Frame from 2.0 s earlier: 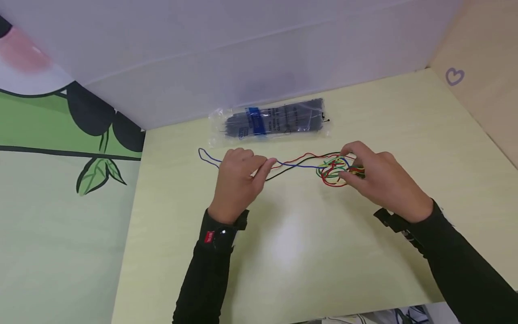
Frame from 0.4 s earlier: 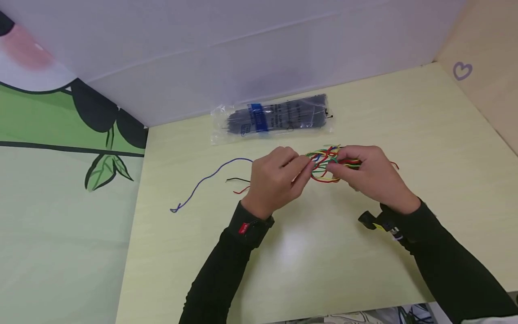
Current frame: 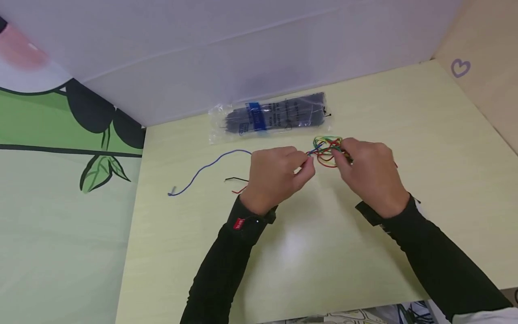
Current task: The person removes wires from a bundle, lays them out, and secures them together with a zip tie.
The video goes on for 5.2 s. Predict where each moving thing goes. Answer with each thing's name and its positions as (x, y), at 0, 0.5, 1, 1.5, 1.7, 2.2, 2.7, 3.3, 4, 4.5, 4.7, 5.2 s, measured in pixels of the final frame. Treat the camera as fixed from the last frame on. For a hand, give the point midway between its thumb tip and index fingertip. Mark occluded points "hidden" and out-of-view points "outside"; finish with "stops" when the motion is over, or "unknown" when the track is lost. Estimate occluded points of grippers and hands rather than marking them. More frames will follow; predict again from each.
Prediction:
tangled bundle of colored wires: (328, 150) (419, 127) (432, 133) (459, 143) stops
blue wire: (235, 151) (205, 157) (210, 154) (249, 163) (236, 188) (280, 161) (355, 153) (327, 157) (318, 165) (316, 143) (322, 150) (314, 155)
left hand: (292, 165) (276, 164) (282, 163) (297, 160) (293, 164) (251, 163) (211, 166) (242, 180) (237, 171) (259, 169) (254, 171) (248, 176)
right hand: (336, 151) (418, 133) unknown

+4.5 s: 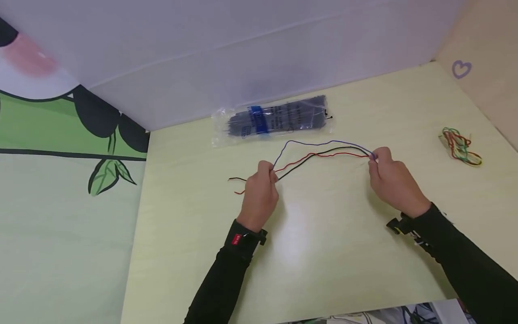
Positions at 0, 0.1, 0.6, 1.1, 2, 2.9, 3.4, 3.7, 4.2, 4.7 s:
tangled bundle of colored wires: (460, 146) (460, 146) (460, 146) (460, 146) (357, 147) (320, 190) (332, 171) (327, 168) (307, 164) (296, 178)
blue wire: (320, 144) (325, 151) (318, 155) (309, 167) stops
yellow-green wire: hidden hidden hidden hidden hidden hidden (308, 183) (308, 179) (301, 160) (320, 162)
left hand: (262, 171) (257, 173) (251, 179) (248, 174) (280, 163) (294, 170) (269, 168) (270, 162) (287, 170) (280, 170)
right hand: (365, 160) (374, 158) (370, 170) unknown

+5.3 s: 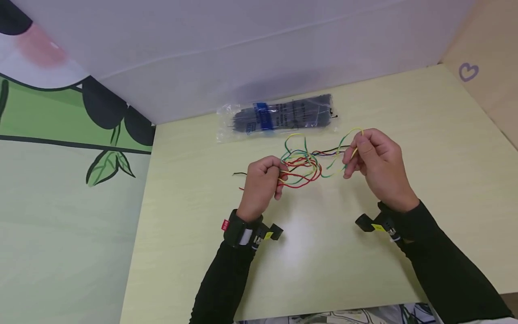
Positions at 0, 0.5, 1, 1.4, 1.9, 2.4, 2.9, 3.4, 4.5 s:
tangled bundle of colored wires: (300, 167) (292, 169) (249, 152) (298, 156) (327, 165) (260, 152) (227, 160) (236, 176) (236, 176)
yellow-green wire: (344, 146) (340, 162) (383, 162) (367, 157) (334, 177) (344, 174) (343, 183) (340, 186) (339, 157)
left hand: (274, 168) (262, 165) (224, 158) (274, 157) (307, 167) (247, 156) (209, 161) (293, 160) (277, 166)
right hand: (345, 146) (339, 150) (389, 130) (368, 143) (337, 152) (348, 154) (345, 152) (339, 155) (356, 167)

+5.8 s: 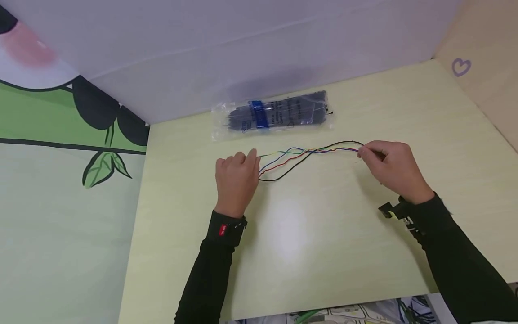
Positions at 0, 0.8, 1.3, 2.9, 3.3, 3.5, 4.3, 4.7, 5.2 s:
tangled bundle of colored wires: (228, 174) (228, 174) (237, 166) (292, 166) (287, 163) (289, 160) (291, 146) (291, 145) (285, 148)
red wire: hidden hidden hidden (294, 151) (285, 149) (289, 174) (294, 157) stops
left hand: (249, 161) (260, 168) (231, 157) (274, 167) (275, 165) (272, 165) (264, 156) (254, 150) (249, 151)
right hand: (351, 156) (352, 150) (354, 151) (296, 164) (290, 173) (300, 162) (308, 150) (312, 156) (309, 168)

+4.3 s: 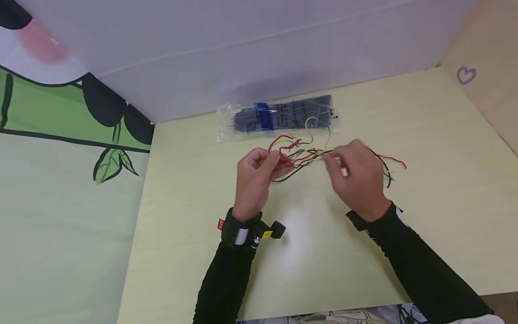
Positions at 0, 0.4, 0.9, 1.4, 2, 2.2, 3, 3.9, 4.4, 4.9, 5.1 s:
tangled bundle of colored wires: (301, 148) (301, 147) (296, 151) (301, 165) (287, 155) (298, 151) (302, 165) (324, 159) (347, 138) (358, 129) (354, 122)
red wire: (301, 159) (301, 159) (300, 156) (294, 177) (314, 167) (312, 160) (301, 177) (291, 164) (274, 147) (282, 133) (266, 145)
left hand: (271, 158) (262, 151) (256, 153) (281, 158) (245, 147) (249, 150) (258, 152) (214, 146) (182, 145) (192, 145) (171, 144)
right hand: (315, 153) (319, 159) (317, 171) (303, 190) (346, 197) (342, 176) (317, 172) (344, 165) (365, 154) (367, 145) (371, 142)

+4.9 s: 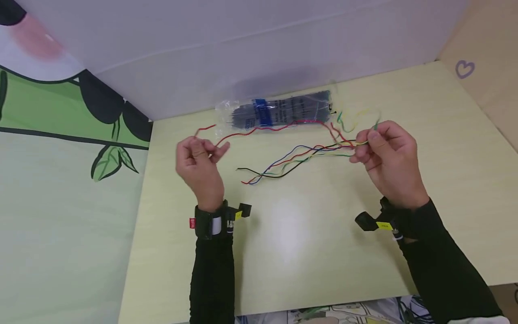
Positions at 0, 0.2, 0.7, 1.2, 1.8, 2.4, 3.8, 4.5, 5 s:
tangled bundle of colored wires: (355, 122) (349, 116) (350, 103) (329, 111) (364, 98) (366, 96) (327, 112) (336, 130) (344, 150)
red wire: (279, 128) (264, 140) (284, 117) (288, 131) (296, 105) (285, 110) (296, 133) (295, 133) (300, 133)
left hand: (190, 140) (169, 140) (205, 137) (227, 139) (209, 144) (205, 144) (241, 142) (223, 145) (243, 153)
right hand: (363, 139) (368, 136) (357, 133) (342, 135) (348, 142) (366, 132) (338, 146) (351, 135) (356, 134)

